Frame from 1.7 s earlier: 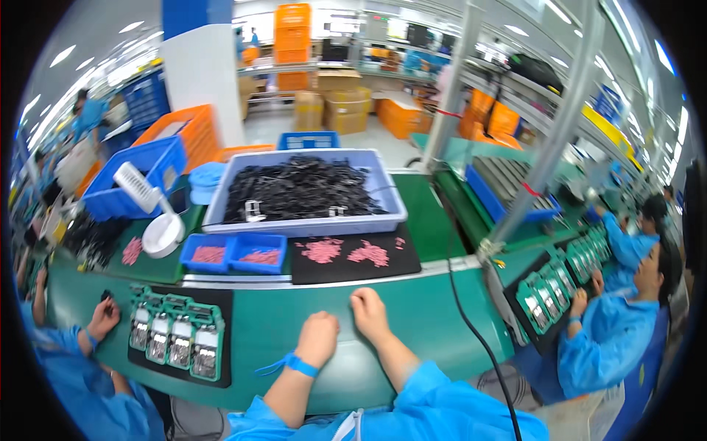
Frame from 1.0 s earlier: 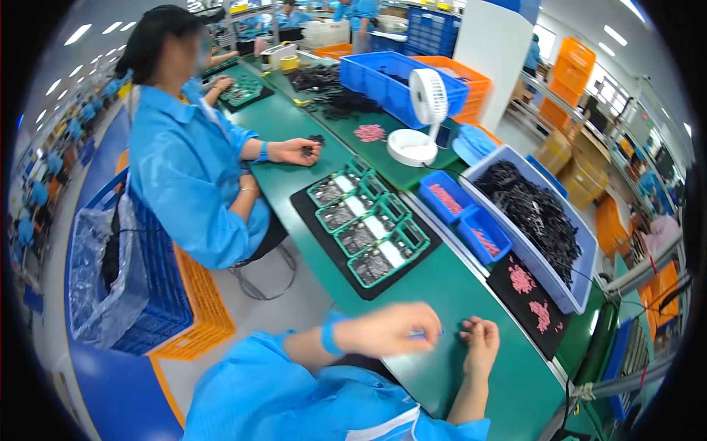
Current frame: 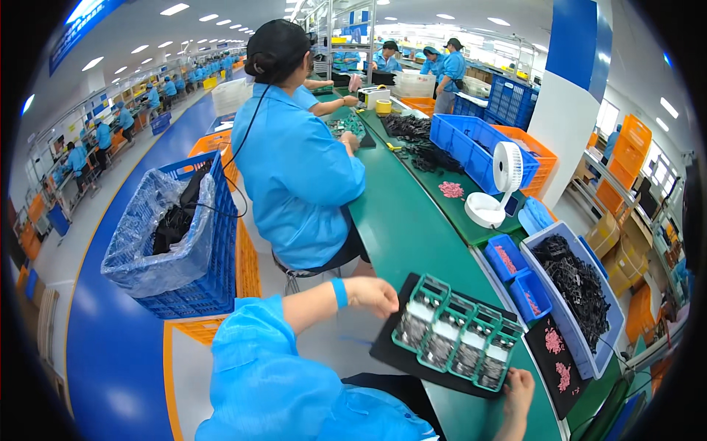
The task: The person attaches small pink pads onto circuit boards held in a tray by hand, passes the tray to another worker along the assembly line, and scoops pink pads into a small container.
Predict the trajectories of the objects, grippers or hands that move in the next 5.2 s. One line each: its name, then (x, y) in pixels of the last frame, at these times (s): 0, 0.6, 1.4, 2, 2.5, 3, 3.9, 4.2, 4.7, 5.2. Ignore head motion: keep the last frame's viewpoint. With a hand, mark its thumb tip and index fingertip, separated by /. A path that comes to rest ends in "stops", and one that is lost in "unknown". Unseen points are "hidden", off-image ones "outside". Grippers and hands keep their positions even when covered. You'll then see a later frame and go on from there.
black tray with four green-cased circuit boards: (455, 334) (484, 394) (479, 395) (481, 396) (483, 396) stops
left hand: (397, 310)/(394, 311) (412, 437)/(410, 437) (456, 380)/(462, 376) (516, 390)/(513, 387) (515, 390)/(513, 388) (505, 391)/(505, 391) (562, 361)/(563, 358) (545, 375)/(544, 369) (544, 373)/(543, 373) (540, 368)/(540, 368)
right hand: (515, 370)/(512, 371) (546, 380)/(547, 380) (536, 391)/(537, 387) (531, 392)/(535, 385) (533, 392)/(536, 384) (532, 392)/(535, 385) (537, 394)/(537, 386) (553, 390)/(554, 390) (548, 392)/(550, 393) (525, 409)/(526, 410)

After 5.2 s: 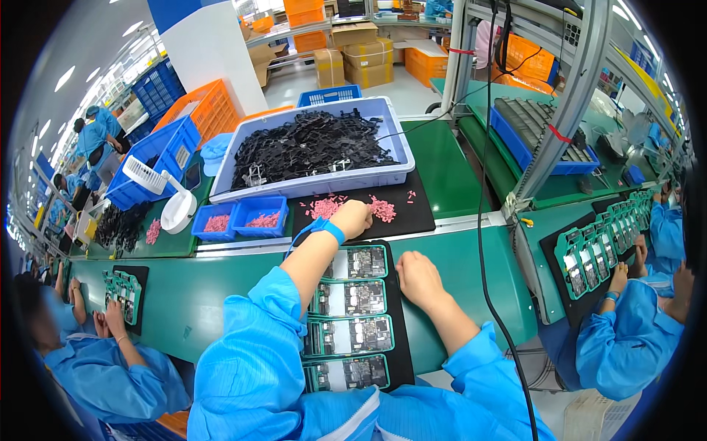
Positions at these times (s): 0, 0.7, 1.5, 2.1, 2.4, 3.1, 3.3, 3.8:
left hand: (366, 227)/(367, 224) (366, 266)/(365, 264) (370, 312)/(366, 313) (368, 317)/(367, 316) (367, 328)/(368, 322) (344, 307)/(345, 301) (331, 309)/(331, 300) (326, 223)/(330, 220)
right hand: (401, 266)/(404, 265) (399, 267)/(401, 267) (400, 266)/(401, 265) (399, 266)/(401, 266) (404, 270)/(406, 267) (378, 359)/(379, 356) (383, 364)/(380, 357) (377, 339)/(375, 335)

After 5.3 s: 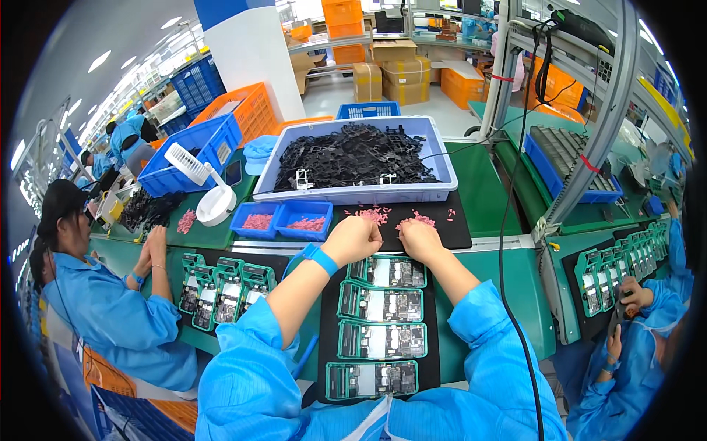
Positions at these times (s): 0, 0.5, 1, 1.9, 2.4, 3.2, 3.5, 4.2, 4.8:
black tray with four green-cased circuit boards: (380, 323) (380, 323) (380, 323) (380, 323) (380, 323) (382, 323) (380, 319) (392, 322) (526, 307)
left hand: (376, 244)/(376, 242) (402, 275)/(401, 274) (402, 274)/(403, 273) (400, 282)/(405, 277) (387, 294)/(399, 285) (176, 371)/(182, 368) (192, 287)/(195, 282) (199, 265)/(189, 269) (196, 269)/(185, 266)
right hand: (404, 236)/(406, 234) (424, 252)/(426, 251) (431, 277)/(433, 277) (431, 281)/(433, 279) (412, 310)/(413, 308) (427, 317)/(410, 313) (440, 302)/(421, 291) (440, 272)/(441, 269) (574, 333)/(573, 330)

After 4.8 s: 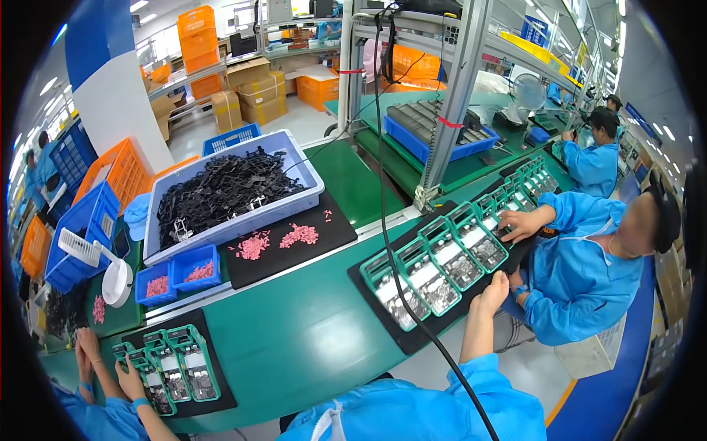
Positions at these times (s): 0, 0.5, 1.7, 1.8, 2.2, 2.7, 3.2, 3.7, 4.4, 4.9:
black tray with four green-cased circuit boards: (171, 369) (229, 365) (295, 342) (301, 341) (292, 351) stops
left hand: (125, 359)/(116, 360) (196, 423)/(190, 415) (309, 429)/(308, 417) (289, 438)/(287, 424) outside/(230, 437) (239, 270)/(238, 267) (260, 255)/(261, 251) (274, 255)/(274, 254) (279, 275)/(277, 274) (286, 294)/(284, 292)
right hand: (496, 269)/(493, 267) (491, 280)/(501, 269) (575, 439)/(612, 421) (578, 403)/(588, 412) (439, 329)/(433, 333) (274, 244)/(276, 240) (284, 252)/(283, 250) (288, 251)/(289, 249) (319, 284)/(322, 283) (316, 284)/(320, 284)

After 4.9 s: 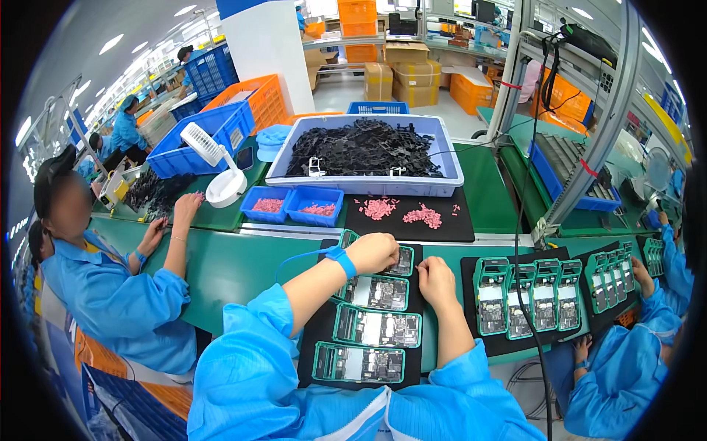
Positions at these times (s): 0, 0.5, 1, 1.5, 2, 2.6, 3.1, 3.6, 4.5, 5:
left hand: (391, 262)/(389, 260) (390, 228)/(388, 225) (388, 224)/(390, 222) (397, 219)/(398, 218) (406, 215)/(404, 215) (386, 226)/(384, 227) (382, 224)/(375, 223) (427, 228)/(426, 226) (405, 229)/(405, 227) (404, 228)/(400, 227)
right hand: (420, 266)/(424, 268) (425, 260)/(428, 261) (432, 259)/(435, 261) (428, 226)/(432, 229) (411, 212)/(416, 209) (432, 297)/(438, 281) (446, 286)/(451, 271) (440, 233)/(437, 228) (439, 234)/(441, 234) (439, 235)/(441, 234)

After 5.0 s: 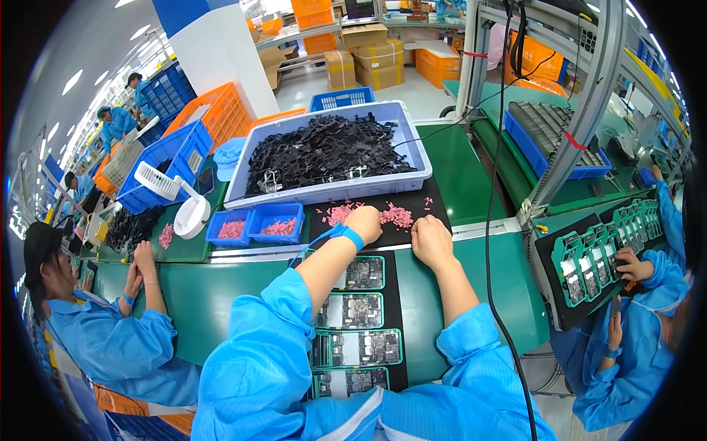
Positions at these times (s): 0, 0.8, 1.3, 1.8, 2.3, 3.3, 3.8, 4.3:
left hand: (377, 229)/(374, 228) (379, 229)/(377, 227) (379, 228)/(377, 227) (363, 256)/(362, 254) (366, 259)/(362, 259) (365, 261)/(366, 260) (399, 227)/(398, 224) (391, 230)/(390, 230)
right hand: (416, 233)/(417, 231) (413, 232)/(415, 231) (414, 231)/(415, 231) (415, 231)/(418, 230) (412, 244)/(413, 244) (378, 303)/(377, 300) (417, 235)/(417, 234) (413, 234)/(414, 231)

